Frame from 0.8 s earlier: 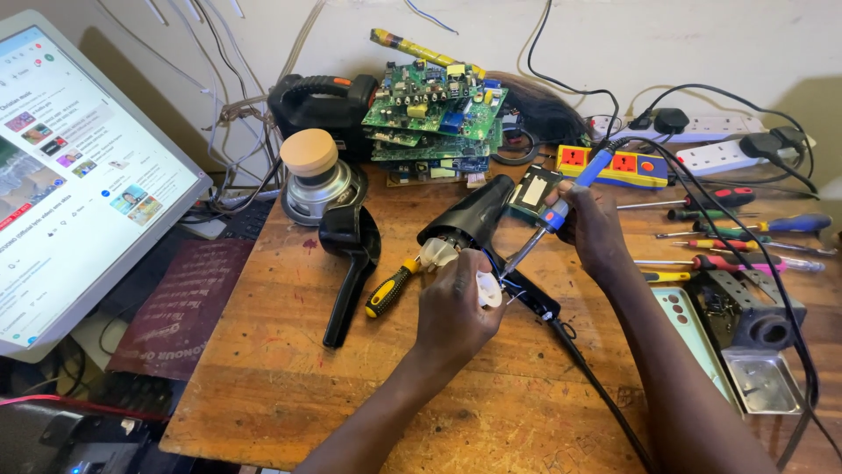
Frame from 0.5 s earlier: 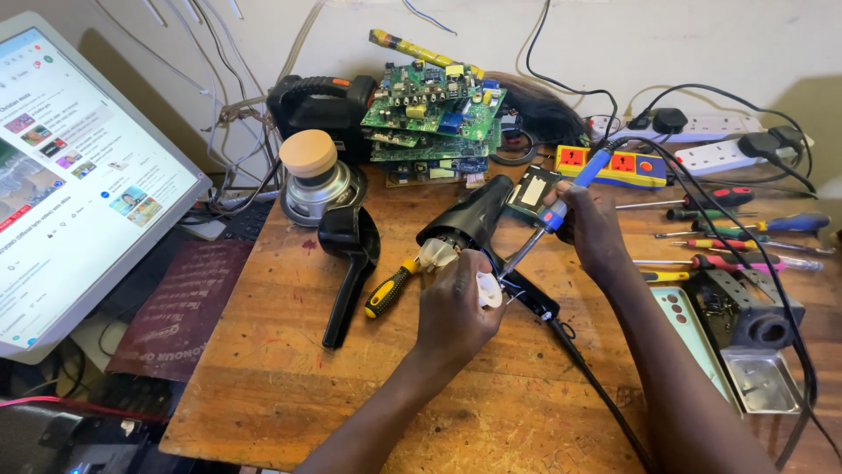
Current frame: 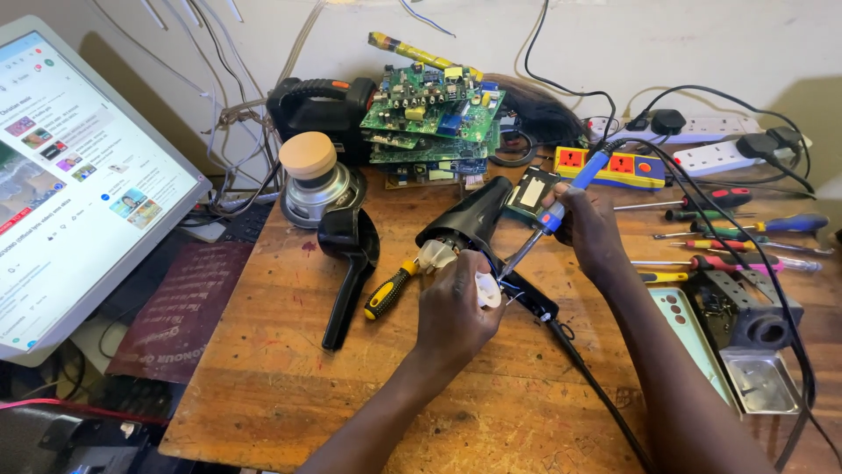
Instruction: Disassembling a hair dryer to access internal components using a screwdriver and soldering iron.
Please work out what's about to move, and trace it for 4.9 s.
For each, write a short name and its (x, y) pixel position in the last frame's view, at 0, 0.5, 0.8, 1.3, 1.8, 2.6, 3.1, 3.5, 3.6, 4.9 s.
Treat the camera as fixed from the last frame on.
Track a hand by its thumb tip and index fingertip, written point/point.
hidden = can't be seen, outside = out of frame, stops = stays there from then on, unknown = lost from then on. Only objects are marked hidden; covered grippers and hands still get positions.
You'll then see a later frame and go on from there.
blue-handled soldering iron: (556, 215) (603, 197) (658, 200) (781, 301) (791, 332) (556, 277) (606, 257) (616, 253) (609, 256) (593, 219)
opened black hair dryer with white fan: (470, 237) (470, 237) (470, 237) (470, 237) (470, 237) (473, 241) (516, 223) (530, 215) (520, 218) (521, 209)
white solder wire spool: (485, 291) (471, 306) (458, 318) (452, 321) stops
left hand: (502, 299)/(487, 271) (482, 318)/(471, 288) (472, 337)/(458, 304) (479, 338)/(458, 306) (461, 303)/(444, 275) (461, 264)/(434, 214) (523, 215)/(478, 143) (530, 274)/(522, 254) (539, 273)/(548, 260) (539, 260)/(565, 243)
right hand: (557, 187)/(540, 206) (623, 172)/(601, 178) (694, 169)/(658, 186) (833, 298)/(790, 284) (813, 367)/(811, 337) (536, 332)/(542, 297) (561, 329)/(603, 278) (571, 318)/(615, 268) (562, 316)/(607, 268) (557, 264)/(592, 249)

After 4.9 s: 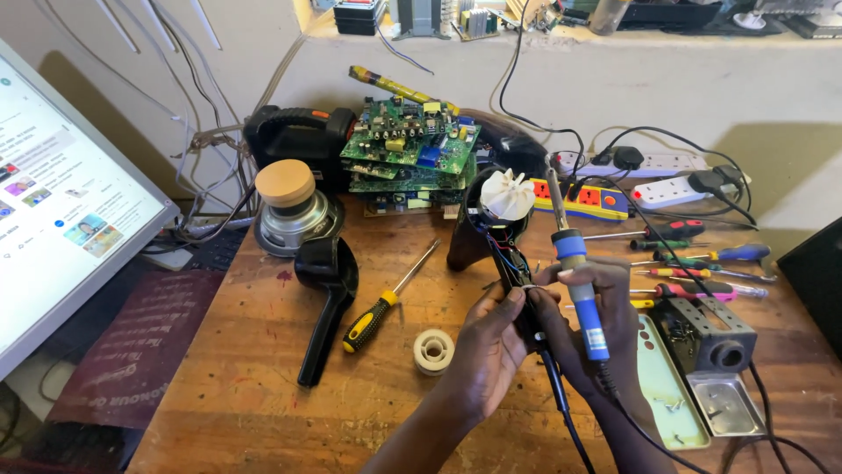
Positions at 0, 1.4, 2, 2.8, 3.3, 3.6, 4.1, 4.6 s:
blue-handled soldering iron: (571, 253) (664, 218) (626, 130) (609, 129) (606, 131) (612, 130) (659, 162) (808, 337)
opened black hair dryer with white fan: (501, 240) (500, 244) (492, 242) (493, 241) (494, 242) (495, 242) (498, 243) (523, 262)
left hand: (521, 291)/(544, 274) (507, 282)/(526, 293) (504, 281)/(523, 293) (504, 282)/(520, 288) (506, 279)/(526, 284) (507, 281)/(522, 291) (511, 284)/(524, 297) (533, 308)/(544, 306)
right hand: (539, 294)/(571, 281) (617, 237)/(662, 224) (601, 165)/(610, 133) (583, 161)/(596, 129) (582, 164)/(594, 131) (581, 167)/(596, 134) (643, 150)/(646, 144) outside/(813, 315)

